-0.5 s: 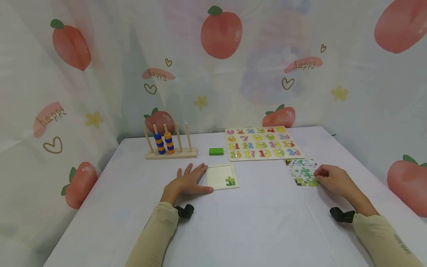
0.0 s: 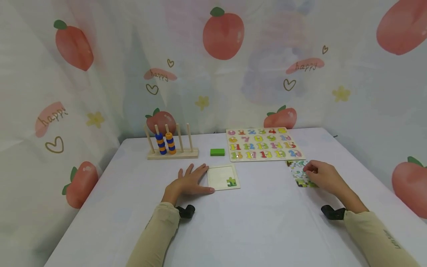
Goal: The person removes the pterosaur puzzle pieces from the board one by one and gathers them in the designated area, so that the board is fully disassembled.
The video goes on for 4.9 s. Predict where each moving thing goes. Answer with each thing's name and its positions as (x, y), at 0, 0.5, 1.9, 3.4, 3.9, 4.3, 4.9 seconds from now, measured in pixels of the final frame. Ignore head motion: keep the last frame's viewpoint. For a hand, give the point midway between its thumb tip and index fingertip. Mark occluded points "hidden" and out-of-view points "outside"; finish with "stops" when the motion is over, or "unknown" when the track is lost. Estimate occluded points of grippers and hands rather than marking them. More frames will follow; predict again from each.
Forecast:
green leafy jigsaw corner piece: (232, 182) (232, 182) (231, 181) (243, 178) (252, 178) (260, 177) (278, 175)
right hand: (312, 172) (288, 172) (238, 180) (251, 172) (258, 172) (266, 171) (283, 169)

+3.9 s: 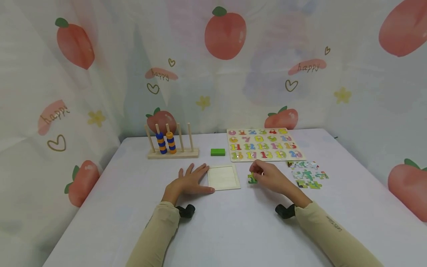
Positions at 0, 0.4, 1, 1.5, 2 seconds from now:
green leafy jigsaw corner piece: (252, 179) (261, 178) (279, 176) (296, 176) (319, 176)
right hand: (259, 173) (267, 172) (284, 170) (301, 169) (323, 169)

